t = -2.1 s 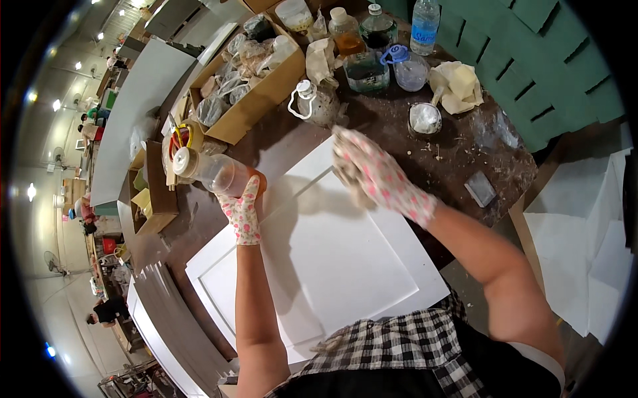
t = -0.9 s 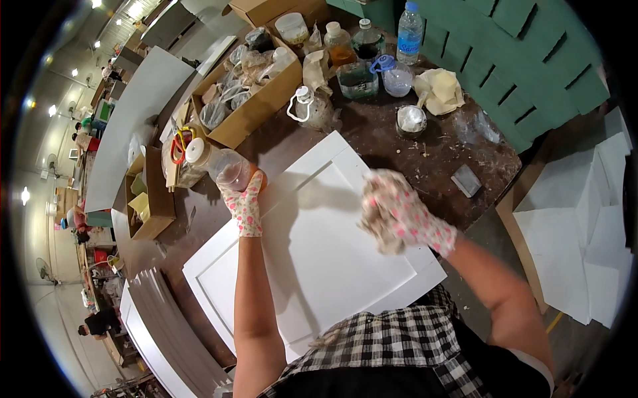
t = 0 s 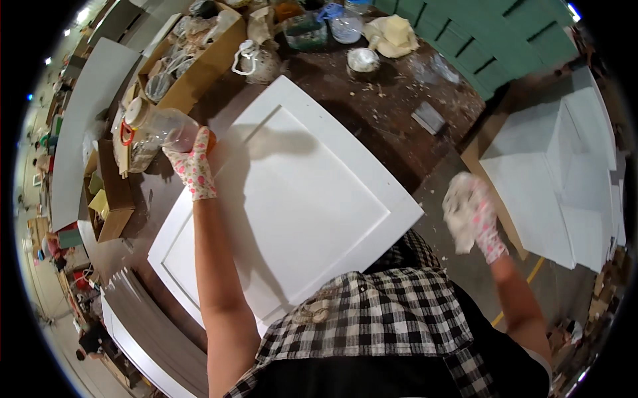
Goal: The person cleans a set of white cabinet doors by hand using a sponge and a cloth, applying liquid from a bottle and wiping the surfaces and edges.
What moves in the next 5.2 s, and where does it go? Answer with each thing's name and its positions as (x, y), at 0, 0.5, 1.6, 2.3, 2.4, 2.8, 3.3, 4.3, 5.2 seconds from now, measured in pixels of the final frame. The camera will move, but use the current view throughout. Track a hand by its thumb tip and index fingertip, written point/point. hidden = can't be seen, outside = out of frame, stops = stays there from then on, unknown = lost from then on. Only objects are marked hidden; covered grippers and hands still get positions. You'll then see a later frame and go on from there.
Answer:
clear bottle of orange liquid with a cream cap: (167, 127) (172, 122) (360, 195) (364, 225) (358, 226) (348, 204) (304, 237) (288, 248) (296, 234)
beige wiping cloth: (459, 211) (448, 197) (406, 211) (437, 192) (424, 197) (424, 172) (347, 181) (301, 157) (373, 195)
left hand: (205, 130)/(176, 129) (206, 122)/(173, 121) (375, 265)/(364, 190) (350, 272)/(330, 222) (338, 270)/(319, 223) (328, 248)/(298, 209) (350, 257)/(318, 227) (341, 261)/(306, 231) (345, 248)/(312, 228)
right hand: (441, 207)/(444, 201) (468, 179)/(458, 172) (417, 210)/(415, 165) (449, 184)/(442, 156) (429, 188)/(418, 168) (437, 157)/(422, 138) (354, 180)/(344, 170) (317, 153)/(315, 151) (384, 202)/(386, 197)

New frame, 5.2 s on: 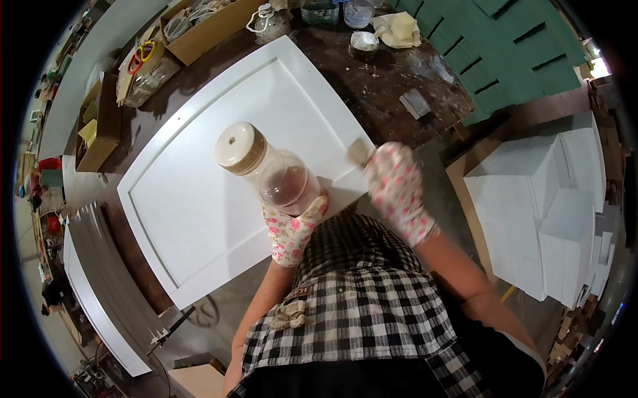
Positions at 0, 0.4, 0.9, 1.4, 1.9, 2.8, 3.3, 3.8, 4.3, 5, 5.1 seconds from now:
clear bottle of orange liquid with a cream cap: (271, 171) (281, 168) (282, 168) (260, 164) (266, 158) (143, 264) (140, 265) (133, 271) (132, 273) (131, 247) (128, 248)
beige wiping cloth: (363, 154) (376, 148) (324, 89) (356, 140) (369, 152) (381, 143) (254, 238) (381, 184) (336, 191) (209, 267) (208, 272)
left hand: (323, 197)/(291, 171) (325, 193)/(296, 170) (336, 203)/(310, 180) (324, 201)/(292, 175) (329, 204)/(292, 171) (174, 257)/(142, 252) (179, 268)/(154, 245) (170, 282)/(152, 245) (169, 279)/(148, 246) (167, 255)/(145, 235) (167, 257)/(145, 236)
right hand: (373, 164)/(376, 158) (382, 156)/(387, 153) (333, 93)/(338, 87) (362, 143)/(364, 131) (379, 167)/(378, 152) (384, 156)/(387, 150) (263, 240)/(266, 235) (378, 179)/(387, 179) (326, 184)/(331, 191) (217, 278)/(205, 269) (221, 279)/(210, 268)

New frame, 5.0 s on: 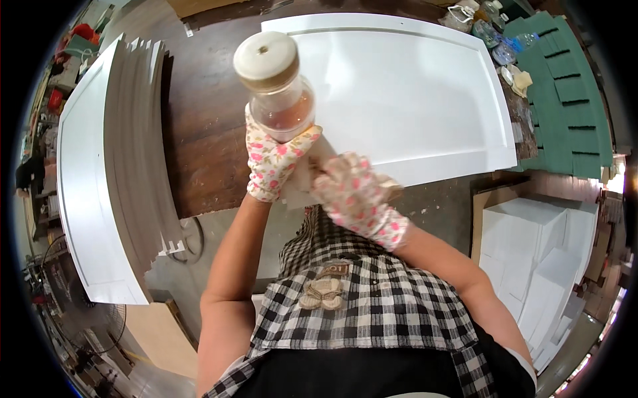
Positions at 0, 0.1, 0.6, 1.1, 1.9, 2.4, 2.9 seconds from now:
clear bottle of orange liquid with a cream cap: (277, 92) (272, 90) (200, 109) stops
beige wiping cloth: (334, 171) (327, 177) (342, 174) (342, 175) (307, 116) (269, 59) (251, 127)
left hand: (315, 131)/(272, 95) (313, 133)/(274, 96) (236, 116)/(201, 111) (277, 132)/(272, 103) (279, 127)/(277, 98) (321, 186)/(281, 147) (318, 188)/(279, 147)
right hand: (336, 188)/(329, 172) (341, 191)/(337, 173) (347, 188)/(347, 177) (351, 188)/(348, 179) (312, 137)/(309, 126) (289, 73)/(277, 53) (278, 125)/(253, 103)

